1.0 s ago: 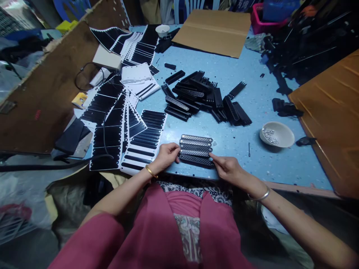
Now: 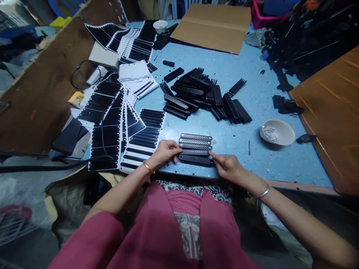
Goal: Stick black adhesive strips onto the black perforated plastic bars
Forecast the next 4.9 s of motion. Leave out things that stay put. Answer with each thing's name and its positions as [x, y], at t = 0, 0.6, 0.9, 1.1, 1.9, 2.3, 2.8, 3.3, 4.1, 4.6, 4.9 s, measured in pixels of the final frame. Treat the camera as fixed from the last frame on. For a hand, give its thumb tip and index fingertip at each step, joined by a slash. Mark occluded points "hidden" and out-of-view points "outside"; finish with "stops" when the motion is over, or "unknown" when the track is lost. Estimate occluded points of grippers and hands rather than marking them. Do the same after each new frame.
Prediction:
left hand: [184, 150]/[180, 152] [183, 150]/[180, 152] [180, 148]/[179, 150] [181, 157]/[175, 156] [182, 156]/[178, 153] [180, 160]/[179, 156] [186, 165]/[188, 160] [187, 164]/[191, 156] stops
right hand: [214, 160]/[206, 153] [214, 160]/[206, 153] [214, 157]/[207, 152] [234, 150]/[228, 148] [279, 129]/[273, 131] [203, 156]/[200, 160] [195, 157]/[195, 160] [196, 156]/[194, 160] [195, 159]/[195, 158] [194, 158]/[193, 163] [194, 159]/[190, 159]

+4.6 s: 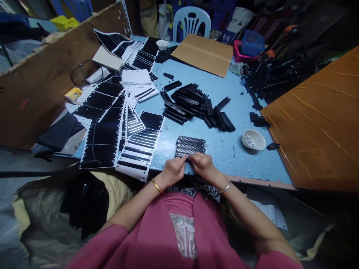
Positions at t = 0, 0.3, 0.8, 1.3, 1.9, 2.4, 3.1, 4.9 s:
left hand: [184, 163]/[188, 157] [184, 163]/[190, 156] [182, 164]/[189, 156] [183, 164]/[190, 156] [183, 164]/[190, 157] [180, 164]/[189, 157] [170, 161]/[179, 154] unknown
right hand: [191, 157]/[190, 163] [191, 158]/[187, 159] [195, 157]/[190, 156] [200, 166]/[192, 156] [210, 169]/[203, 159] [214, 168]/[203, 160] [213, 168]/[202, 159] [206, 163]/[201, 161]

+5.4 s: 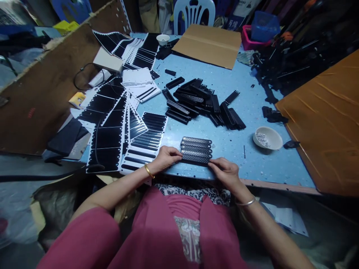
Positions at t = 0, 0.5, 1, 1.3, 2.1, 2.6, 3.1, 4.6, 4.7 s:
white backing sheet with black strips: [146, 143] [146, 143] [146, 143] [146, 143] [146, 143] [145, 153] [155, 162] [160, 150] [160, 150]
black adhesive strip: [135, 167] [135, 167] [135, 167] [135, 167] [135, 167] [130, 174] [154, 182] [218, 168] [215, 169]
left hand: [181, 158]/[182, 157] [182, 157]/[182, 156] [183, 154]/[178, 159] [183, 155]/[178, 160] [147, 172]/[147, 177] [128, 177]/[131, 181] [146, 190]/[150, 184] [152, 186]/[147, 177] [162, 186]/[161, 179]
right hand: [210, 163]/[209, 163] [210, 163]/[208, 163] [210, 162]/[208, 163] [210, 162]/[208, 162] [208, 179]/[210, 185] [145, 185]/[141, 178] [168, 189]/[165, 186] [219, 174]/[216, 168] [217, 175]/[213, 170]

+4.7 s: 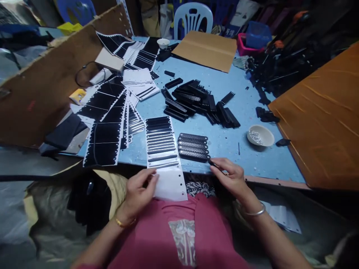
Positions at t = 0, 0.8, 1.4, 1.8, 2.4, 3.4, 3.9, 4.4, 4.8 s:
black perforated plastic bar: [193, 156] [193, 156] [193, 156] [193, 160] [193, 164] [191, 165] stops
black adhesive strip: [210, 161] [192, 166] [198, 156] [196, 156] [190, 159] stops
left hand: [158, 177]/[158, 171] [185, 161]/[183, 169] [179, 158]/[180, 155] [181, 159]/[181, 156] [181, 162]/[183, 157] [180, 162]/[182, 157] [181, 162]/[183, 158] [183, 156]/[182, 157] [183, 156]/[182, 157]
right hand: [212, 167]/[208, 162] [200, 171]/[196, 166] [215, 166]/[210, 161] [210, 162]/[206, 158] [201, 164]/[196, 159] [198, 162]/[195, 159] stops

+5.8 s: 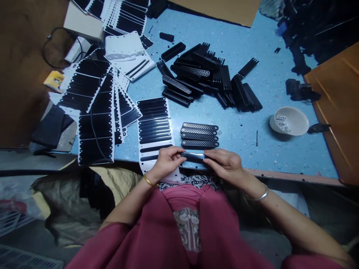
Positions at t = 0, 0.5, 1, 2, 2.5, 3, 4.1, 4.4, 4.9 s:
black perforated plastic bar: [195, 158] [197, 159] [195, 159] [194, 158] [195, 158] [195, 158] [202, 157] [204, 156] [206, 157]
black adhesive strip: [194, 155] [197, 156] [195, 156] [194, 156] [194, 155] [194, 155] [202, 154] [207, 154] [208, 156]
left hand: [186, 158]/[186, 153] [185, 159]/[186, 154] [185, 158]/[187, 153] [186, 158]/[186, 153] [185, 153]/[186, 154] [186, 153]/[186, 153] [196, 163]/[198, 155] [210, 161]/[211, 152] [207, 161]/[214, 157]
right hand: [206, 159]/[202, 155] [210, 161]/[203, 155] [206, 160]/[202, 156] [205, 159]/[202, 156] [205, 159]/[202, 155] [207, 159]/[202, 155] [216, 163]/[219, 153] [216, 161]/[216, 152] [220, 160]/[214, 156]

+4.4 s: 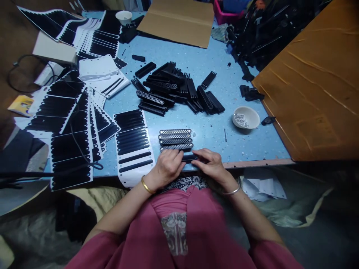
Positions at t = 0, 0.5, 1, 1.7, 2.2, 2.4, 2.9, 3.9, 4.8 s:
white backing sheet with black strips: [134, 146] [134, 146] [134, 146] [134, 146] [130, 153] [135, 162] [133, 162] [134, 150] [134, 150]
black adhesive strip: [185, 157] [186, 158] [182, 159] [176, 161] stops
black adhesive strip: [136, 166] [136, 166] [136, 166] [136, 166] [125, 173] [132, 177] [129, 172] hidden [182, 156]
left hand: [185, 162]/[186, 154] [184, 162]/[190, 158] [177, 167]/[181, 160] [159, 174]/[163, 163] [118, 183]/[121, 183] [118, 188]/[119, 183] [119, 186]/[123, 183] [160, 183]/[159, 185] [154, 158]/[153, 153]
right hand: [192, 161]/[191, 153] [195, 160]/[190, 157] [197, 158]/[196, 154] [199, 157]/[197, 154] [128, 178]/[125, 174] [126, 183]/[126, 176] [122, 178]/[123, 178] [163, 187]/[161, 182] [191, 161]/[187, 156]

